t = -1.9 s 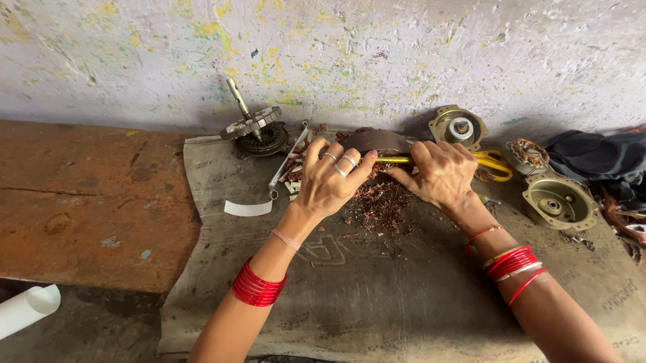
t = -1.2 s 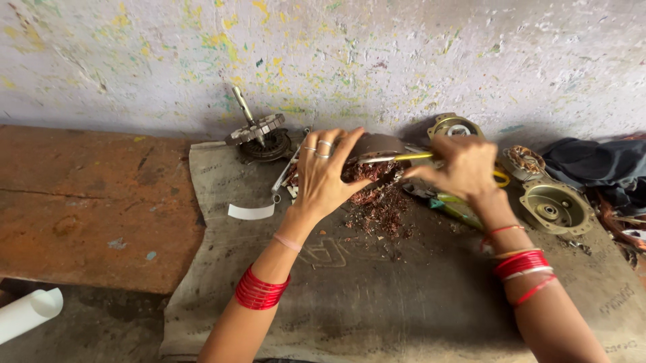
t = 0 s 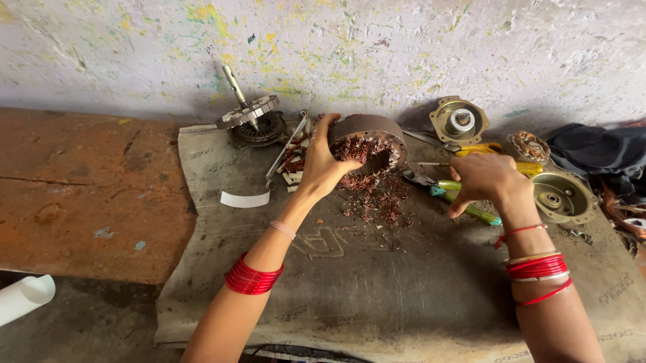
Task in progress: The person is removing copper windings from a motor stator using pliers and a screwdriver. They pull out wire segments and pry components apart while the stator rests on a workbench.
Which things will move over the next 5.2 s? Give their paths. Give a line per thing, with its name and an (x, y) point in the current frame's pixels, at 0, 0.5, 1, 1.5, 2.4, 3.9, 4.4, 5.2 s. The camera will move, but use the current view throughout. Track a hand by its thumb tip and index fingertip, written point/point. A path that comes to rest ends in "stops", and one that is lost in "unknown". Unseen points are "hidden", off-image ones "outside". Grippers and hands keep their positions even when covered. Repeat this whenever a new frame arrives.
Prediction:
round motor stator with copper windings: (367, 147) (367, 149) (373, 141) (367, 133) (368, 136) (368, 129) stops
green-handled pliers: (447, 191) (441, 191) (447, 179) (487, 120) (440, 125) (435, 129) (432, 130) (429, 131)
left hand: (361, 166)/(341, 117) (356, 165)/(337, 110) (367, 147)/(357, 98) (367, 138)/(358, 100) (354, 146)/(357, 100) (359, 138)/(334, 98) stops
right hand: (450, 217)/(458, 178) (446, 217)/(449, 182) (451, 192)/(454, 180) (497, 114)/(474, 124) (441, 141)/(446, 112) (430, 154)/(443, 103) (437, 153)/(442, 103) (445, 155)/(443, 115)

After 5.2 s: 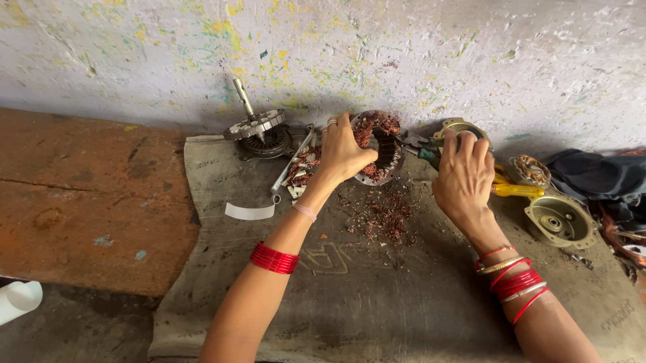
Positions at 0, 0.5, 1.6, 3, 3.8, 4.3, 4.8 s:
green-handled pliers: (439, 149) (436, 157) (441, 173) (445, 155) (446, 155) (441, 162) (434, 168)
left hand: (367, 158)/(345, 117) (366, 154)/(345, 115) (356, 157)/(367, 118) (361, 159)/(358, 108) (360, 158)/(358, 111) (360, 157)/(360, 120) (353, 153)/(360, 119)
right hand: (453, 173)/(453, 135) (437, 178)/(449, 147) (457, 198)/(431, 169) (462, 172)/(456, 139) (467, 168)/(461, 141) (455, 172)/(456, 157) (447, 182)/(449, 165)

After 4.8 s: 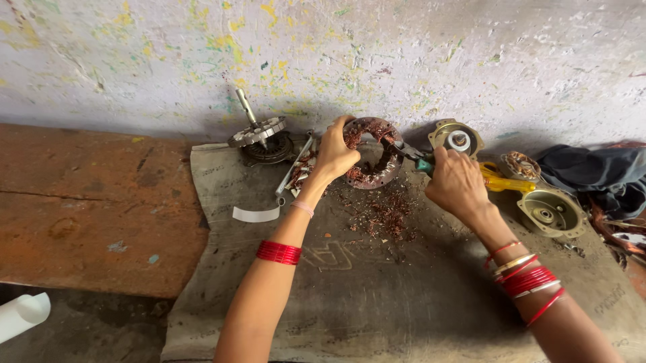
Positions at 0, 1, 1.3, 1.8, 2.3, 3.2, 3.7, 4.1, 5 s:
green-handled pliers: (429, 164) (445, 158) (440, 157) (440, 160) (435, 166) (431, 208) (443, 172) (440, 164) (432, 167)
left hand: (353, 153)/(358, 121) (350, 155)/(357, 122) (351, 154)/(357, 120) (352, 155)/(354, 120) (354, 154)/(353, 119) (353, 154)/(365, 118) (353, 157)/(363, 121) (352, 159)/(360, 118) (365, 156)/(351, 121)
right hand: (441, 176)/(442, 160) (462, 170)/(463, 148) (451, 168)/(460, 149) (457, 169)/(462, 152) (450, 178)/(455, 163) (416, 210)/(414, 218) (438, 181)/(451, 161) (437, 177)/(450, 149) (445, 183)/(451, 165)

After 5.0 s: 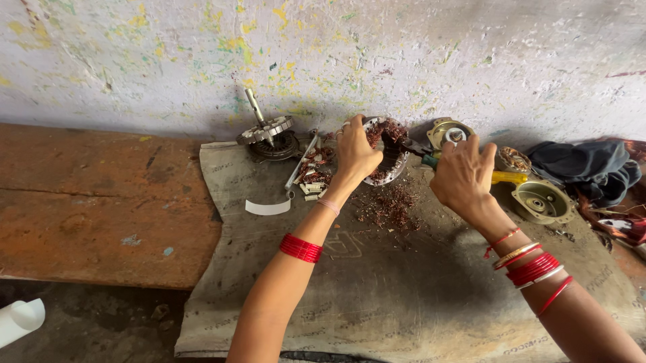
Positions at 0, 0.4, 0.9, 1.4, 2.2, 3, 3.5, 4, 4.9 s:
green-handled pliers: (436, 159) (433, 165) (446, 179) (452, 202) (450, 149) (447, 143) (433, 165) (449, 152) (443, 149)
left hand: (373, 151)/(358, 117) (370, 150)/(361, 114) (368, 147)/(384, 118) (362, 150)/(378, 118) (359, 153)/(369, 118) (357, 154)/(368, 114) (358, 154)/(367, 116) (357, 152)/(364, 114) (359, 154)/(370, 118)
right hand: (449, 173)/(453, 157) (446, 184)/(447, 173) (451, 202)/(438, 187) (442, 209)/(434, 212) (465, 169)/(460, 128) (459, 158)/(456, 126) (426, 169)/(434, 168) (445, 164)/(456, 141) (457, 157)/(452, 130)

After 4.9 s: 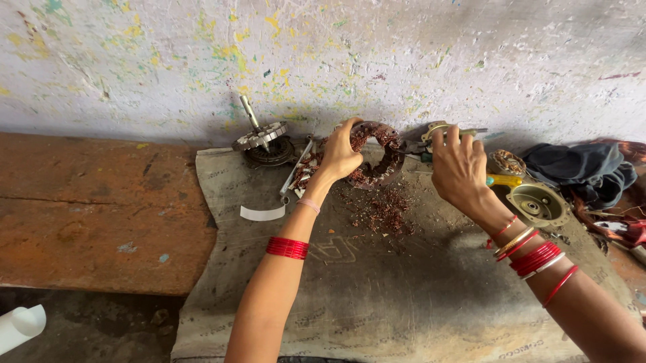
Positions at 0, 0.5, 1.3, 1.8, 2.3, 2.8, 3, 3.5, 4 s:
green-handled pliers: (435, 150) (425, 167) (436, 182) (434, 177) (429, 166) (422, 166) stops
left hand: (353, 157)/(363, 122) (353, 156)/(360, 119) (352, 156)/(370, 122) (360, 154)/(374, 128) (360, 153)/(360, 126) (370, 149)/(355, 122) (365, 151)/(353, 121) stops
right hand: (450, 158)/(444, 132) (414, 172)/(431, 161) (420, 187)/(430, 196) (429, 190)/(438, 184) (423, 176)/(440, 154) (412, 172)/(437, 156) (414, 171)/(438, 155) (405, 170)/(430, 160) (410, 172)/(425, 175)

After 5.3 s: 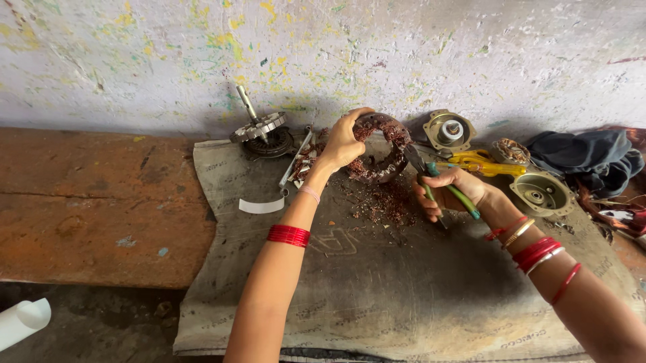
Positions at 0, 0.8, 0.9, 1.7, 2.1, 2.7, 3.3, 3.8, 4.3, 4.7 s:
green-handled pliers: (436, 185) (422, 193) (414, 192) (447, 175) (452, 128) (443, 132) (441, 165) (437, 162) (443, 133) (439, 133)
left hand: (355, 148)/(371, 114) (352, 146)/(370, 112) (352, 144)/(367, 112) (347, 146)/(357, 111) (348, 149)/(356, 109) (352, 148)/(365, 114) (355, 147)/(370, 111) (351, 145)/(365, 111) (354, 147)/(367, 115) (359, 146)/(347, 111)
right hand: (426, 177)/(421, 193) (421, 215)/(411, 201) (414, 215)/(402, 200) (458, 190)/(455, 151) (475, 144)/(456, 97) (462, 135)/(451, 113) (446, 178)/(421, 160) (460, 171)/(431, 133) (457, 152)/(447, 105) (451, 158)/(446, 112)

